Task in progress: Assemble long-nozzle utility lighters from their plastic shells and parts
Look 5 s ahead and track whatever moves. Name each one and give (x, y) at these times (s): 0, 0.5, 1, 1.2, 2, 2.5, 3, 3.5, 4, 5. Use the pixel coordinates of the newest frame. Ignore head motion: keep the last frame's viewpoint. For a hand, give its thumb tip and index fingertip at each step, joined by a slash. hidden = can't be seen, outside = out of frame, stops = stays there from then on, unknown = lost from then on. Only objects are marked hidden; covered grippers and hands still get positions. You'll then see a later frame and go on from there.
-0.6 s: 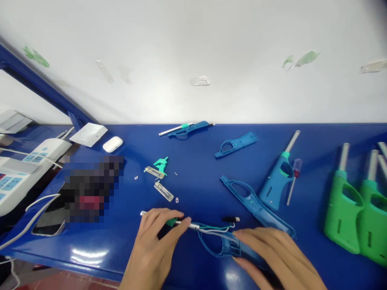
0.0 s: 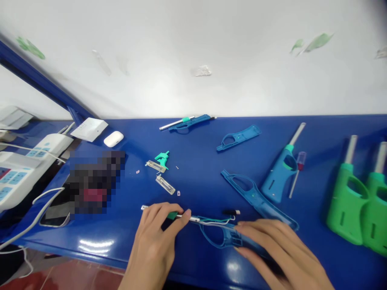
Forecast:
left hand: (171, 220)/(192, 215) (171, 220)/(191, 213) (172, 220)/(191, 215) (173, 222)/(191, 216) (175, 221)/(191, 216) (175, 220)/(190, 214) (174, 220)/(191, 215) (174, 221)/(190, 213) (178, 222)/(190, 213) (203, 223)/(219, 217)
right hand: (245, 251)/(238, 230) (247, 227)/(235, 207) (244, 222)/(240, 220) (249, 225)/(242, 224) (250, 240)/(240, 233) (253, 239)/(241, 235) (251, 245)/(236, 236) (256, 247)/(238, 237) (260, 241)/(236, 231) (260, 242)/(238, 233)

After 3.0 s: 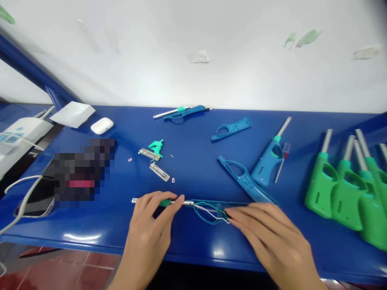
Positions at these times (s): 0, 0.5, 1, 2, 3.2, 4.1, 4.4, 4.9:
metal nozzle tube with green collar and wired igniter: (167, 202) (166, 202) (167, 202) (167, 199) (168, 199) (168, 200) (174, 205) (170, 206)
left hand: (168, 205)/(185, 199) (168, 205)/(185, 198) (172, 207)/(185, 197) (196, 206)/(212, 200) (205, 204)/(211, 206) (203, 209)/(215, 200) (187, 215)/(201, 197) (176, 213)/(192, 211)
right hand: (241, 223)/(228, 216) (245, 225)/(229, 216) (249, 220)/(228, 212) (249, 220)/(229, 213) (244, 237)/(230, 214) (252, 228)/(229, 208) (254, 230)/(230, 208) (257, 234)/(234, 210)

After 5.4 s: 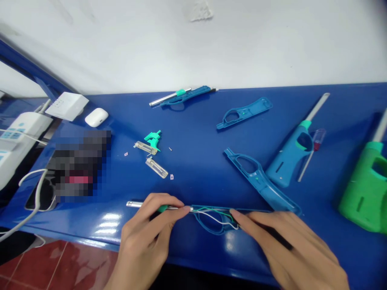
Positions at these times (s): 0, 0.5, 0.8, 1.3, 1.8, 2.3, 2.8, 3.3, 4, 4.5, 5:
green plastic trigger: (152, 136) (152, 136) (152, 136) (152, 136) (152, 136) (152, 136) (153, 137) (161, 169) (200, 221) hidden hidden
left hand: (170, 212)/(190, 213) (171, 212)/(189, 215) (172, 212)/(192, 214) (174, 208)/(193, 211) (175, 209)/(194, 212) (160, 179)/(167, 172) (151, 136)/(160, 133) (167, 176)/(161, 154) (202, 215)/(194, 211) unknown
right hand: (270, 240)/(235, 215) (272, 241)/(238, 220) (272, 232)/(237, 221) (272, 232)/(236, 219) (268, 232)/(240, 225) (271, 236)/(240, 225) (272, 237)/(239, 226) (271, 235)/(238, 223) (275, 239)/(242, 222) (276, 238)/(243, 224) (268, 246)/(241, 223)

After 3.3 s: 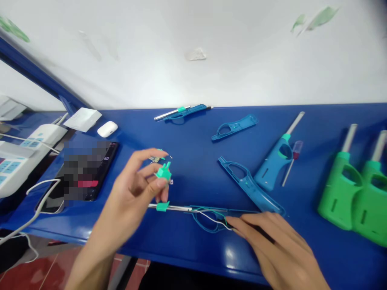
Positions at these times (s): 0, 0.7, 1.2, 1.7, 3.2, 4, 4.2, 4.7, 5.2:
metal nozzle tube with green collar and wired igniter: (163, 207) (163, 202) (166, 202) (165, 203) (166, 199) (167, 200) (167, 202) (164, 209) (165, 209)
green plastic trigger: (164, 172) (196, 219) hidden hidden (213, 219) (213, 219) (214, 222) (218, 227) (216, 227)
left hand: (169, 177)/(165, 159) (198, 213)/(191, 211) unknown
right hand: (259, 233)/(230, 222) (258, 231)/(232, 220) (259, 231)/(233, 221) (254, 240)/(231, 221) (242, 231)/(231, 215) (246, 230)/(235, 216) (246, 228)/(236, 214) (244, 229)/(232, 216) (242, 228)/(233, 218)

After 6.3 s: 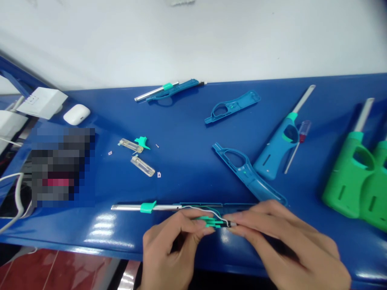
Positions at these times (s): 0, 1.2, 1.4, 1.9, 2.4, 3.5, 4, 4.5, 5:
metal nozzle tube with green collar and wired igniter: (149, 208) (150, 213) (151, 214) (151, 214) (151, 213) (151, 215) (151, 210) (150, 206) (152, 203)
green plastic trigger: (210, 222) (212, 227) (214, 229) (212, 227) (213, 228) (214, 225) (215, 230) stops
left hand: (200, 221)/(206, 235) (202, 224)/(203, 235) (204, 226)/(202, 238) (202, 224)/(200, 236) (204, 222)/(200, 231) (206, 220)/(203, 231) (205, 217)/(202, 231) (204, 215)/(200, 226) (203, 215)/(200, 228)
right hand: (244, 224)/(232, 221) (239, 224)/(236, 227) (240, 225)/(236, 228) (240, 227)/(238, 230) (238, 229)/(241, 231) (240, 225)/(241, 234) (242, 225)/(236, 232) (232, 227)/(231, 224) (242, 228)/(238, 242)

